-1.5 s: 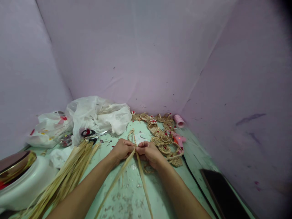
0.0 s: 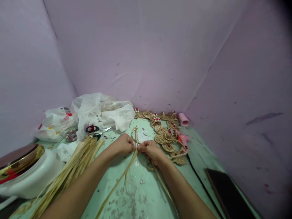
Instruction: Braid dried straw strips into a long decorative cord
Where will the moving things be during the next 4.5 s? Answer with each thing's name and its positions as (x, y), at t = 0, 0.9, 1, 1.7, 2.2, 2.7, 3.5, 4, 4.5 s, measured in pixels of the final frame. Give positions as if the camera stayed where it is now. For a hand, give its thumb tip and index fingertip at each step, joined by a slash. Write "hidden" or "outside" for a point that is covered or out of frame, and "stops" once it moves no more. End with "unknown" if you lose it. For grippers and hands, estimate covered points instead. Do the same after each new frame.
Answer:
left hand: (133, 150)/(133, 153) (139, 148)/(141, 150) (140, 149)/(141, 152) (138, 151)/(137, 153) (139, 149)/(136, 150) (135, 153)/(134, 156) (135, 146)/(135, 150) (136, 153)/(136, 154) (140, 152)/(136, 152)
right hand: (138, 149)/(140, 150) (139, 148)/(141, 150) (140, 149)/(140, 149) (144, 153)/(143, 155) (145, 144)/(143, 146) (140, 151)/(140, 152) (139, 151)/(140, 153) (140, 154)/(139, 154) (143, 154)/(142, 154)

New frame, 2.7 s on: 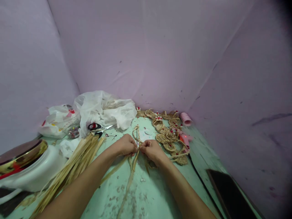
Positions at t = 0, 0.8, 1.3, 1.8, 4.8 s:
left hand: (136, 151)/(135, 154) (136, 144)/(136, 148) (137, 152)/(137, 152) (141, 150)/(137, 151) unknown
right hand: (141, 150)/(141, 150) (140, 149)/(141, 151) (141, 152)/(140, 152) (144, 152)/(143, 152) (94, 135)/(96, 137)

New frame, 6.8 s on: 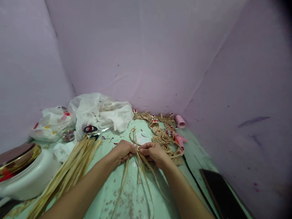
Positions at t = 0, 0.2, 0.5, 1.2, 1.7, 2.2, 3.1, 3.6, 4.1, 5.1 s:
left hand: (136, 151)/(133, 152) (136, 151)/(133, 153) (137, 152)/(133, 154) (136, 153)/(133, 154) (138, 152)/(139, 156) (139, 153)/(135, 156) (134, 155)/(134, 158) (138, 159)/(135, 162) (139, 150)/(140, 153) (137, 155)/(139, 156)
right hand: (140, 151)/(139, 150) (138, 152)/(139, 150) (139, 153)/(141, 148) (134, 153)/(140, 150) (136, 150)/(138, 153) (137, 150)/(140, 152) (136, 151)/(139, 154) (137, 152)/(139, 153) (138, 152)/(140, 153) (141, 157)/(139, 158)

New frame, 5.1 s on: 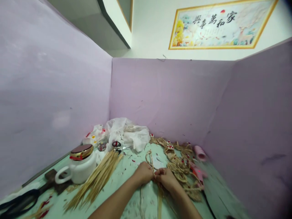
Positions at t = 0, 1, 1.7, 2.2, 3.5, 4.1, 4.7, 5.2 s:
braided straw cord: (153, 172) (152, 168) (151, 168) (154, 166) (153, 169) (153, 169) (152, 171) (153, 172)
left hand: (152, 175)/(153, 177) (153, 173)/(150, 173) (149, 176)/(149, 178) (154, 181)/(155, 179) unknown
right hand: (156, 178)/(154, 178) (159, 184)/(160, 189) (153, 174)/(153, 175) (154, 174)/(154, 174) (153, 173)/(154, 174) (154, 175)/(154, 172) (155, 177)/(153, 176) (159, 177)/(158, 178)

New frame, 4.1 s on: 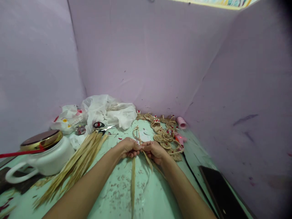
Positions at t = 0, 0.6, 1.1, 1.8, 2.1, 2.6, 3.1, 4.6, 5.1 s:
left hand: (144, 148)/(140, 149) (139, 150)/(138, 150) (140, 150)/(138, 150) (139, 149)/(135, 150) (138, 149)/(134, 150) (137, 156)/(137, 156) (137, 145)/(138, 149) (136, 153)/(136, 154) (138, 159)/(138, 160)
right hand: (141, 149)/(141, 147) (142, 151)/(140, 151) (146, 150)/(145, 151) (144, 146)/(144, 148) (138, 148)/(138, 149) (139, 151)/(141, 150) (139, 149)/(141, 150) (139, 152)/(139, 155) (139, 153)/(139, 153)

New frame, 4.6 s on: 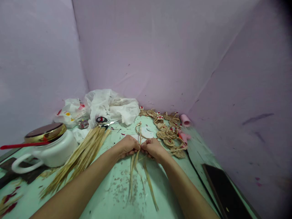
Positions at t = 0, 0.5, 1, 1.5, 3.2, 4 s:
left hand: (139, 149)/(139, 150) (141, 155)/(141, 155) (142, 147)/(141, 149) (140, 149)/(137, 150) (142, 164)/(144, 157) (136, 149)/(135, 151)

